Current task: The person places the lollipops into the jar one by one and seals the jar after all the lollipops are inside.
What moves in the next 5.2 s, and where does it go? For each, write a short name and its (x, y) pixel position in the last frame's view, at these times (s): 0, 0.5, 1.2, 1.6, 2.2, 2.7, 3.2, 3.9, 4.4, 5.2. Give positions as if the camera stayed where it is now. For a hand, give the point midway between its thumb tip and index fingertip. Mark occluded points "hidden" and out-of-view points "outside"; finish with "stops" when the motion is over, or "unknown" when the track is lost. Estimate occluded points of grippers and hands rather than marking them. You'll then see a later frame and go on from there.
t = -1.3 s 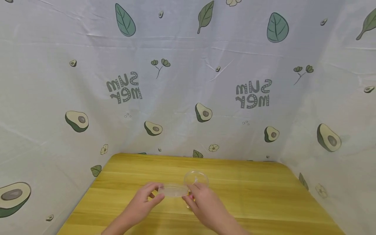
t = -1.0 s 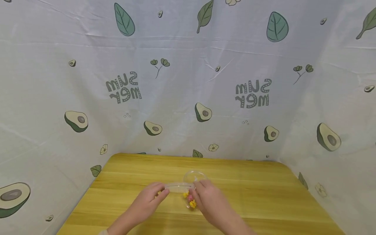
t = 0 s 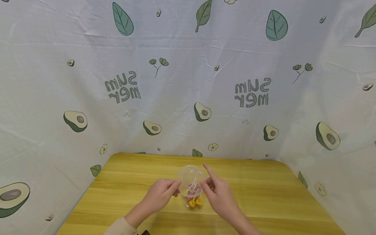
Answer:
left hand: (187, 190) (192, 184) (191, 184) (190, 184) (189, 185) (189, 181) (191, 182) (201, 190) stops
right hand: (208, 175) (212, 173) (211, 175) (211, 176) (210, 176) (210, 176) (210, 173) (205, 181) (202, 181) (208, 177)

